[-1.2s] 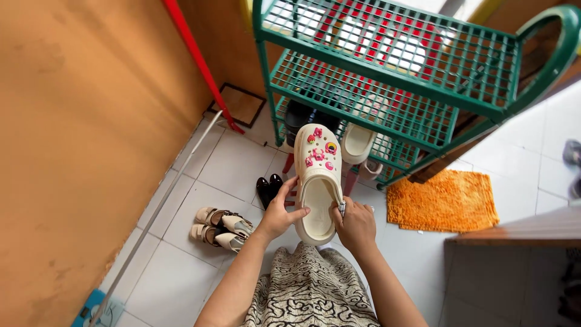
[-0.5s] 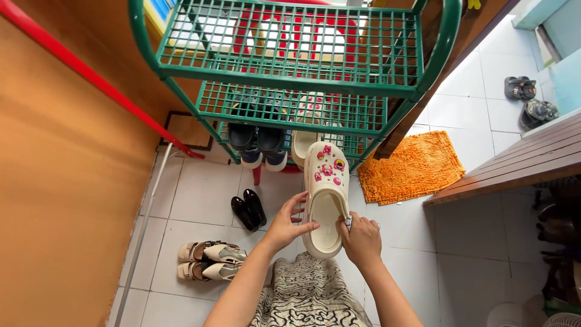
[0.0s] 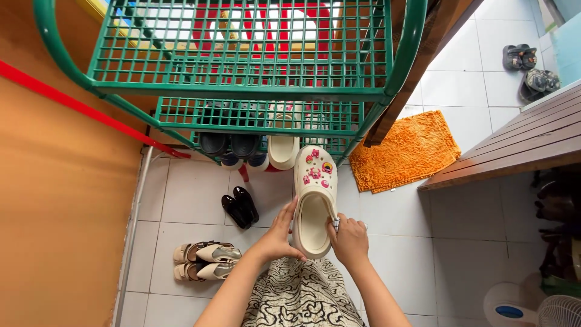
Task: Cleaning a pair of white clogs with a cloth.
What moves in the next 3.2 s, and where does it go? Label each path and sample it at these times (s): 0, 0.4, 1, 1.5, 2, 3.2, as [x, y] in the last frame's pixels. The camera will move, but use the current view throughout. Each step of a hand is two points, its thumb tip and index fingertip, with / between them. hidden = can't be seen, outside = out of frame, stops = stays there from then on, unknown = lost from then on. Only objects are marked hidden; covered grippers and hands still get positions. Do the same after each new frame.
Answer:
white clog with pink charms: [314, 202] [319, 198] [324, 165] [327, 144] [326, 138] [326, 120]
checkered cloth: [336, 223] [338, 221] [339, 196] [340, 182] [336, 182] [320, 190]
left hand: [307, 263]/[296, 197] [313, 253]/[301, 200] [313, 212]/[307, 167] [313, 185]/[309, 149] [311, 185]/[311, 183] [283, 157]/[267, 162]
right hand: [329, 223]/[336, 218] [332, 221]/[340, 214] [332, 185]/[342, 183] [334, 163]/[345, 163] [340, 161]/[345, 161] [319, 156]/[339, 161]

